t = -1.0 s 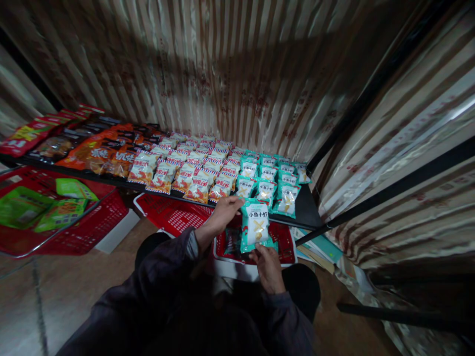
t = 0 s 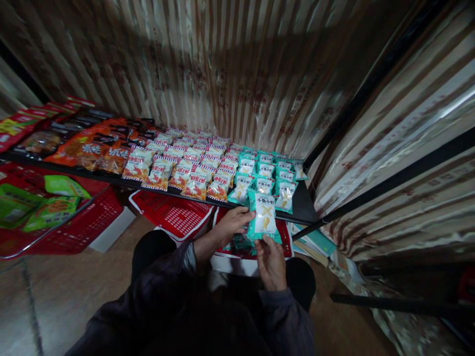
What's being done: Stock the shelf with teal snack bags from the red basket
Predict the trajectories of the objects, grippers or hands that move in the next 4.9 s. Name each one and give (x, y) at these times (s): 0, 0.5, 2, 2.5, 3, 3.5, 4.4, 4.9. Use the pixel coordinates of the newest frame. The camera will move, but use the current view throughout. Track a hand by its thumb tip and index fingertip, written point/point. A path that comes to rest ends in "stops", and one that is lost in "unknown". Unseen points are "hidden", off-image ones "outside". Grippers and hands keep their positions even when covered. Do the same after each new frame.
teal snack bag: (263, 216) (257, 214) (249, 225) (250, 226) (250, 224) (256, 216) stops
left hand: (260, 213)/(254, 213) (256, 219)/(250, 217) (251, 200)/(242, 199) (248, 197)/(240, 197) (244, 197)/(242, 196) (240, 195)/(239, 193) (241, 195)/(239, 198) (240, 194)/(237, 198)
right hand: (263, 234)/(265, 237) (269, 231)/(267, 233) (269, 234)/(271, 235) (272, 234)/(272, 236) (275, 234)/(275, 236) (277, 242)/(273, 237) (262, 251)/(256, 241) (268, 234)/(265, 235)

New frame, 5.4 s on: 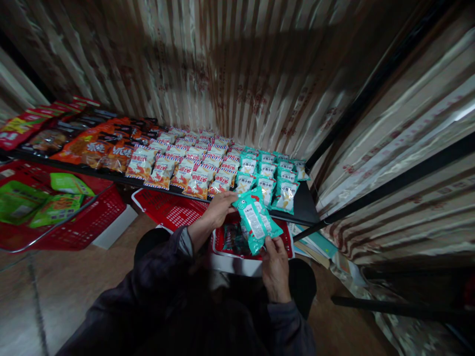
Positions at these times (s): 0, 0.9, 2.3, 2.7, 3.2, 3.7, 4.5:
teal snack bag: (257, 219) (247, 227) (249, 232) (247, 230) (253, 232) (258, 230) (264, 226)
left hand: (243, 197)/(240, 198) (243, 200)/(240, 201) (244, 209)/(243, 209) (240, 209)/(242, 207) (244, 205)/(241, 208) (249, 204)/(243, 206) (267, 224)/(260, 221)
right hand: (267, 236)/(268, 234) (271, 235)/(272, 237) (274, 240)/(276, 238) (261, 247)/(258, 231) (256, 247)/(262, 231) unknown

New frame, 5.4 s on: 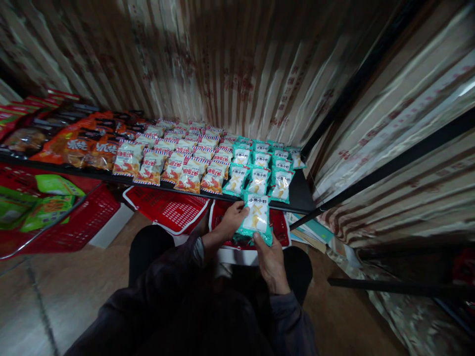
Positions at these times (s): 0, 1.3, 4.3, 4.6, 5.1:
teal snack bag: (256, 216) (285, 212) (296, 159) (296, 162) (293, 159)
left hand: (252, 208)/(249, 204) (281, 220)/(278, 209) (300, 171)/(302, 170) (298, 170)/(298, 170) (297, 168)/(295, 163)
right hand: (256, 231)/(258, 223) (287, 225)/(291, 217) unknown

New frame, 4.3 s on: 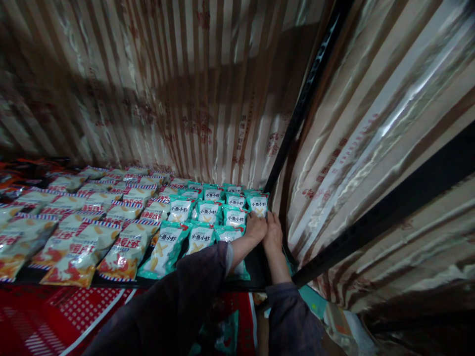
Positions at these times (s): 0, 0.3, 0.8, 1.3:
left hand: (263, 223)/(267, 220) (260, 222)/(263, 221) (259, 219)/(258, 211) (260, 221)/(258, 210)

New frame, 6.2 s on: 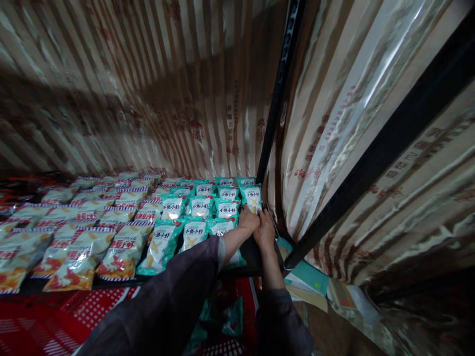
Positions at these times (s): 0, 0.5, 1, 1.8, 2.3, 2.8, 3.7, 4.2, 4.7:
teal snack bag: hidden hidden hidden (189, 333) (194, 333) (187, 340) outside (162, 350) (171, 332)
right hand: (257, 221)/(256, 210) (256, 218)/(255, 210) (259, 237)/(257, 227) (201, 323)/(197, 313) (191, 339)/(198, 321) (188, 335)/(197, 307) (163, 341)/(175, 327) (194, 316)/(200, 323) (205, 304)/(212, 320)

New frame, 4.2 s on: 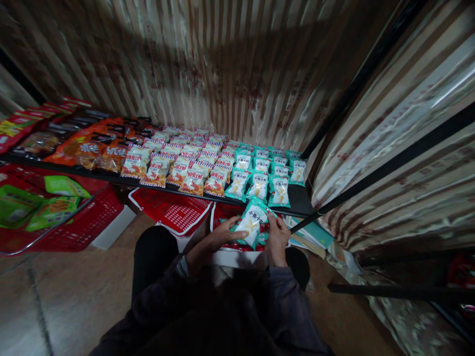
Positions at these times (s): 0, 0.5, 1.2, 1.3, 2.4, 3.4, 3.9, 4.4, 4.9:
teal snack bag: (252, 223) (254, 219) (254, 219) (256, 221) (249, 206) (254, 205) (253, 206) (253, 210) (247, 215)
left hand: (248, 235)/(246, 221) (246, 230)/(241, 227) (245, 232)/(237, 228) (245, 234)/(236, 231) (245, 222)/(239, 218) (246, 218)/(245, 222) (245, 219)/(242, 209) (246, 210)/(242, 204) (249, 219)/(244, 209)
right hand: (270, 213)/(268, 220) (277, 209)/(275, 220) (277, 209)/(274, 211) (274, 209)/(273, 205) (258, 221)/(257, 216) (259, 221)/(263, 213) (259, 222)/(264, 213) (247, 236)/(237, 223) (242, 235)/(234, 228)

